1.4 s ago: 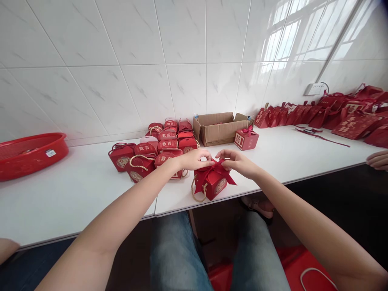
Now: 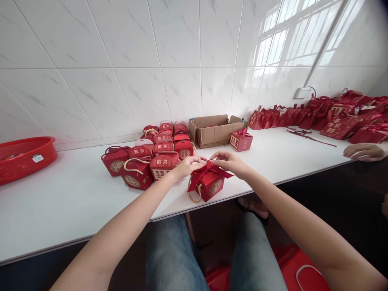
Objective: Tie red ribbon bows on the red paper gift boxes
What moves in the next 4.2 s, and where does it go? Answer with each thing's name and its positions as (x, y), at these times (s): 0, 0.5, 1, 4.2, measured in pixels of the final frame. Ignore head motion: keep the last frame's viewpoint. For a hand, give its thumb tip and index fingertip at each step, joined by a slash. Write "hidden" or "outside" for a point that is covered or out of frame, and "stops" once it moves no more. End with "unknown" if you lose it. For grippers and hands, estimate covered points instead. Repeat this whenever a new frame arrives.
red gift box with ribbon bow: (209, 183) (209, 183) (211, 183) (224, 147)
left hand: (209, 164)/(206, 169) (214, 168)/(205, 170) (213, 169)/(208, 170) (239, 184)/(232, 164)

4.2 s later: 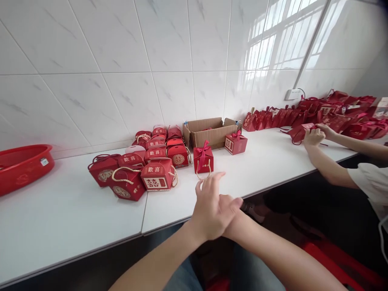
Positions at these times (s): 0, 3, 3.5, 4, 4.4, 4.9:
red gift box with round emblem and gold rope handle: (127, 184) (127, 184) (127, 184) (127, 184) (145, 181) (158, 178)

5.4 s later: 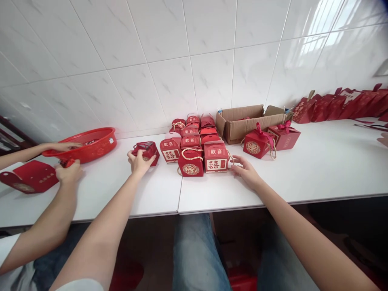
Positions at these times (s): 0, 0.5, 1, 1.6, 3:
red gift box with round emblem and dark red cord: (146, 154) (165, 165) (166, 162) stops
left hand: (156, 155)/(146, 150) (172, 171)/(163, 159) (193, 175)/(181, 152) (216, 167)/(222, 154) (240, 188)/(246, 179)
right hand: (232, 164)/(232, 157) (229, 169)/(226, 154) (228, 171)/(223, 158) (228, 171)/(227, 154) unknown

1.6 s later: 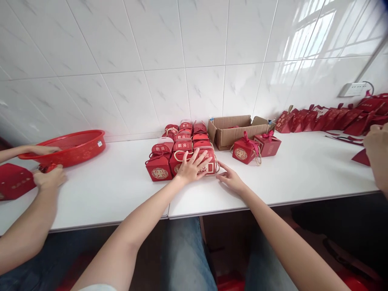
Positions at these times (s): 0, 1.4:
left hand: (207, 173)/(212, 161) (228, 194)/(233, 185)

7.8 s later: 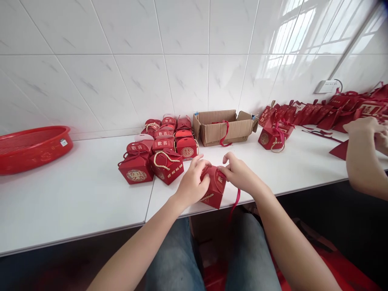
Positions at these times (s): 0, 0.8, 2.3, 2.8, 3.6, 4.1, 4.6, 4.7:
red satin ribbon: (238, 196) (233, 196) (228, 190) (228, 190) (229, 190) (206, 168) (203, 170) (202, 170)
left hand: (205, 174)/(212, 168) (210, 171)/(214, 172) (192, 165)/(189, 162) (193, 167)/(188, 160) (197, 158)/(195, 163) (177, 133)/(176, 136) (172, 121)/(173, 127) (173, 117)/(175, 124)
right hand: (222, 166)/(224, 165) (218, 166)/(220, 165) (214, 171)/(216, 179) (207, 167)/(211, 175) (214, 164)/(215, 165) (239, 205)/(240, 203) (236, 202)/(230, 196) (235, 200)/(234, 194)

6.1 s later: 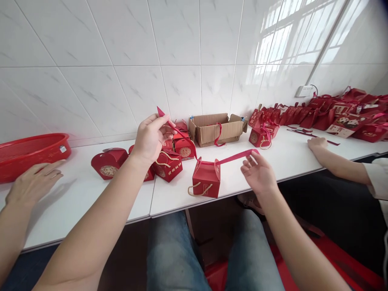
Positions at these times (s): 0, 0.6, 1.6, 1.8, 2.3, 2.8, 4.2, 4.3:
left hand: (171, 117)/(169, 122) (189, 108)/(185, 109) (196, 105)/(193, 106) (195, 103)/(193, 104) (212, 106)/(208, 106) (206, 111)/(203, 135) (202, 137)/(208, 132) (202, 136)/(208, 132)
right hand: (252, 153)/(255, 156) (228, 118)/(226, 119) (221, 112)/(220, 112) (222, 114)/(221, 114) (205, 115)/(205, 122) (208, 133)/(213, 141) (215, 126)/(212, 132) (214, 124)/(213, 131)

